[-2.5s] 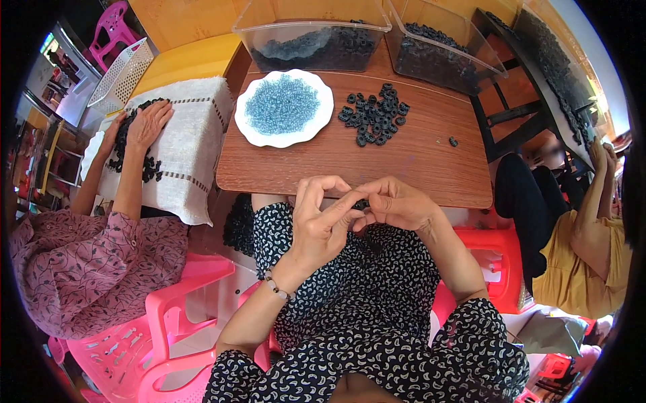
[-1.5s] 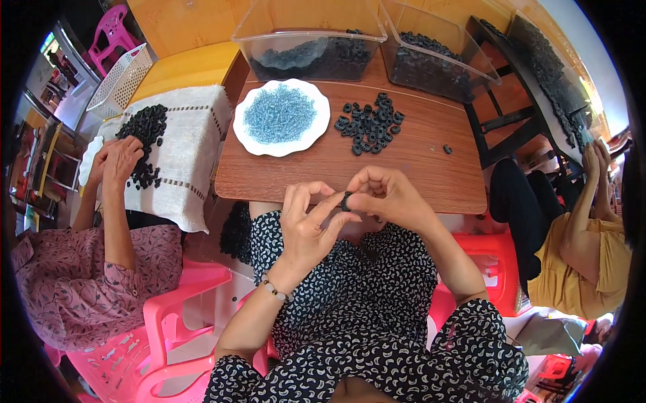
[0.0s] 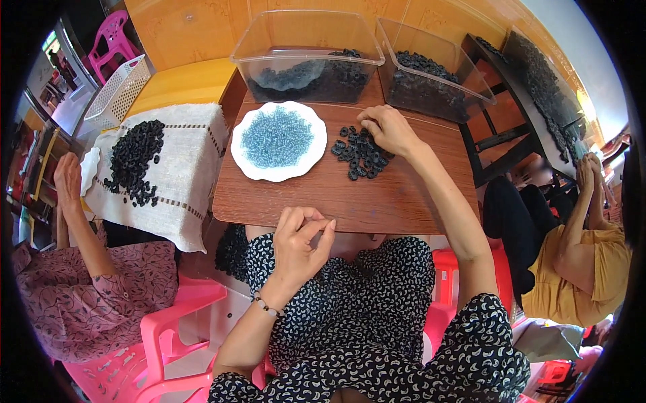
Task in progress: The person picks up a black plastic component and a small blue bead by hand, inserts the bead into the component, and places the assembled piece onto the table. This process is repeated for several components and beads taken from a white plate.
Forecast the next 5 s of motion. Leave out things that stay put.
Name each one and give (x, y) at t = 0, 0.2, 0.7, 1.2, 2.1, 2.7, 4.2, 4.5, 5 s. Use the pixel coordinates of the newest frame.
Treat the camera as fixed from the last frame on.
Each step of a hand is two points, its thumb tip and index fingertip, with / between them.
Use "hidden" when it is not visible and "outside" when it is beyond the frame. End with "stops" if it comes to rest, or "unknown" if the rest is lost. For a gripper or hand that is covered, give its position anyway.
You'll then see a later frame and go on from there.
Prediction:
black plastic component: hidden hidden (347, 131) (335, 213) (305, 205) (295, 199) (293, 195) (297, 201) (310, 209)
left hand: (331, 224)/(329, 223) (330, 225)/(328, 223) (329, 224)/(325, 220) (338, 231)/(332, 207) (313, 209)/(309, 193) (303, 201)/(301, 191) (295, 200)/(298, 184) (289, 206)/(301, 185) (318, 218)/(311, 196)
right hand: (365, 121)/(363, 118) (349, 126)/(347, 119) (348, 134)/(352, 128) (335, 220)/(340, 208) (309, 183)/(307, 164) (304, 181)/(302, 161) (315, 169)/(316, 164) (320, 195)/(317, 189) unknown

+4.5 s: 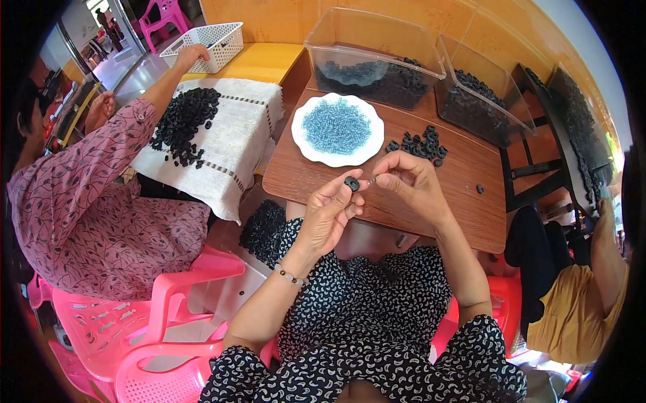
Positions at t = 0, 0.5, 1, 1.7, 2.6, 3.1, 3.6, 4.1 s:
black plastic component: (351, 183) (362, 193) (371, 191) (376, 189) (374, 194) (375, 197) (382, 205) (384, 227)
small blue bead: (372, 180) (377, 187) (381, 194) hidden (385, 193) hidden hidden hidden
left hand: (345, 185)/(357, 170) (369, 203)/(365, 181) (371, 197)/(370, 182) (368, 192)/(371, 182) (366, 195)/(371, 187) (369, 197)/(372, 189) (376, 203)/(381, 197) (381, 233)/(386, 222)

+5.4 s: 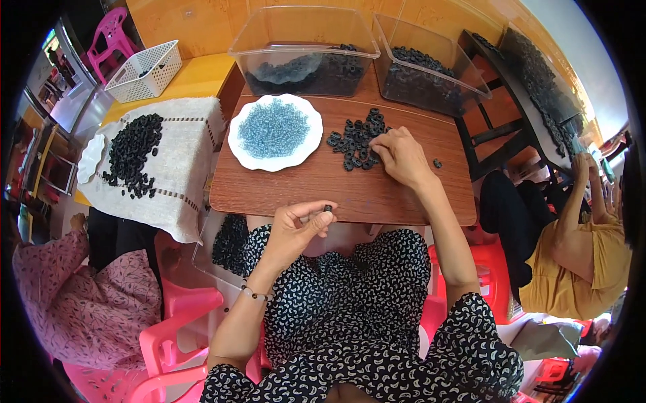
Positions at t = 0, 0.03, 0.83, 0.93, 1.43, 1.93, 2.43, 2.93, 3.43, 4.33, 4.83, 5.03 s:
black plastic component: (328, 209) (327, 209) (327, 206) (327, 206) (326, 206) (324, 207) (333, 216) (337, 223) (346, 223) (334, 216) (350, 192) hidden
black plastic ring: hidden hidden hidden hidden hidden (339, 200) (341, 217) (340, 223) (349, 222) (337, 213) (350, 191) hidden
left hand: (331, 214)/(336, 206) (331, 214)/(335, 206) (330, 214)/(333, 201) (329, 213)/(334, 200) (329, 213)/(332, 200) (331, 217)/(329, 197) (335, 222)/(336, 203) (335, 226)/(340, 212) (340, 229)/(348, 210) (338, 229)/(334, 205) (340, 224)/(335, 202) (330, 215)/(328, 204)
right hand: (378, 149)/(374, 145) (376, 149)/(373, 144) (363, 150)/(361, 142) (362, 149)/(361, 143) (363, 148)/(362, 142) (346, 200)/(336, 189) (344, 214)/(342, 210) (345, 221)/(348, 221) (353, 223)/(336, 210) (351, 203)/(327, 207) (348, 194)/(351, 194) (390, 97)/(397, 102)

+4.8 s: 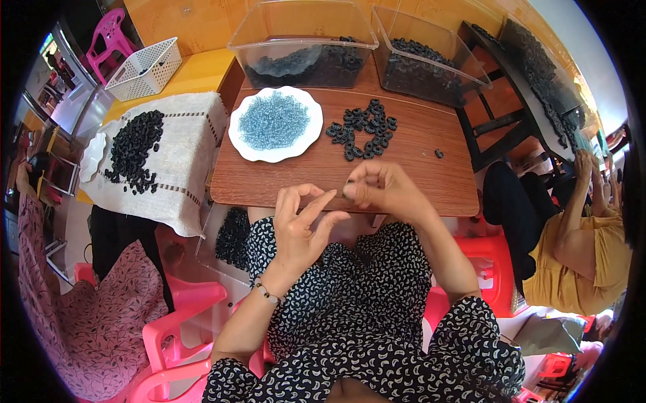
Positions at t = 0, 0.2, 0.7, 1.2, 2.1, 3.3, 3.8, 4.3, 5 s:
black plastic component: (349, 156) (349, 156) (349, 156) (349, 156) (337, 161) (286, 175) stops
left hand: (341, 214)/(335, 192) (331, 205)/(329, 194) (331, 208)/(331, 204) (335, 210)/(332, 210) (324, 197)/(322, 186) (294, 181)/(293, 170) stops
right hand: (348, 184)/(351, 184) (389, 87)/(396, 92) (417, 55)/(418, 56) (358, 137)/(356, 131) (343, 171)/(341, 155) (301, 164)/(295, 145) (299, 162)/(296, 143) (297, 163)/(297, 145) (306, 157)/(305, 149)

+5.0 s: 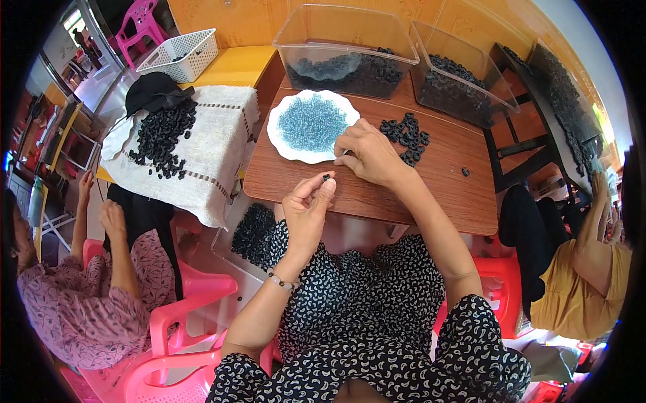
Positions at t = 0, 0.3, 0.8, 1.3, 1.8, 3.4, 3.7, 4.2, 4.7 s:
black plastic component: (326, 178) (325, 176) (327, 179) (326, 155) (325, 130) (363, 183) (358, 190) (362, 201) (360, 202)
small blue bead: hidden (335, 151) (339, 133) (335, 120) (326, 123) hidden (365, 182) hidden hidden
left hand: (333, 182)/(333, 174) (331, 181)/(331, 172) (335, 184)/(331, 172) (324, 177)/(325, 165) (324, 137)/(322, 127) (362, 191)/(360, 179) (362, 199)/(359, 180) (367, 209)/(364, 188) (365, 209)/(363, 188)
right hand: (342, 161)/(343, 154) (338, 153)/(343, 146) (341, 137)/(344, 133) (338, 127)/(337, 123) (329, 123)/(329, 123) (379, 173)/(380, 169) (372, 183)/(373, 173) (374, 201)/(375, 191) (381, 208)/(372, 193)

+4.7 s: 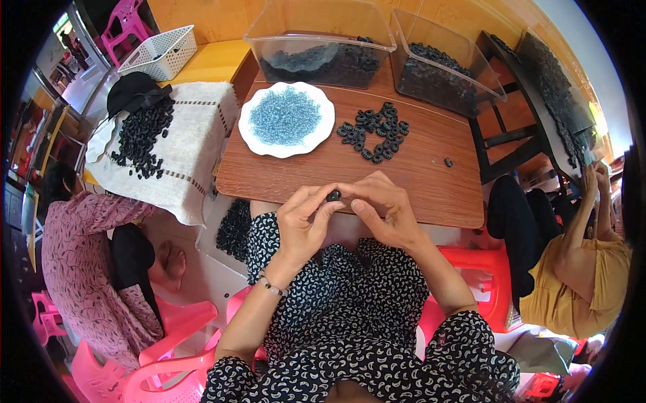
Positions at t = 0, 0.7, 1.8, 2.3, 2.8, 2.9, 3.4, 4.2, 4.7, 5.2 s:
black plastic component: (333, 195) (335, 197) (341, 201) (343, 205) (346, 208) (346, 209) (347, 212) (354, 211) (356, 215) (351, 210)
black plastic ring: hidden hidden (353, 198) (350, 203) (350, 206) (350, 209) (350, 212) (360, 210) (360, 214) (354, 208)
left hand: (338, 203)/(335, 182) (340, 204)/(337, 185) (344, 211)/(344, 188) (344, 213)/(347, 193) (344, 216)/(348, 197) (344, 217)/(348, 199) (345, 217)/(350, 202) (352, 217)/(356, 198) (353, 222)/(359, 203) (351, 219)/(351, 199)
right hand: (353, 202)/(343, 187) (359, 144)/(357, 138) (360, 199)/(354, 191) (358, 205)/(354, 198) (357, 208)/(355, 205) (357, 209)/(356, 207) (356, 209)/(355, 208) (367, 197)/(344, 198) (371, 204)/(340, 212) (366, 197)/(343, 211)

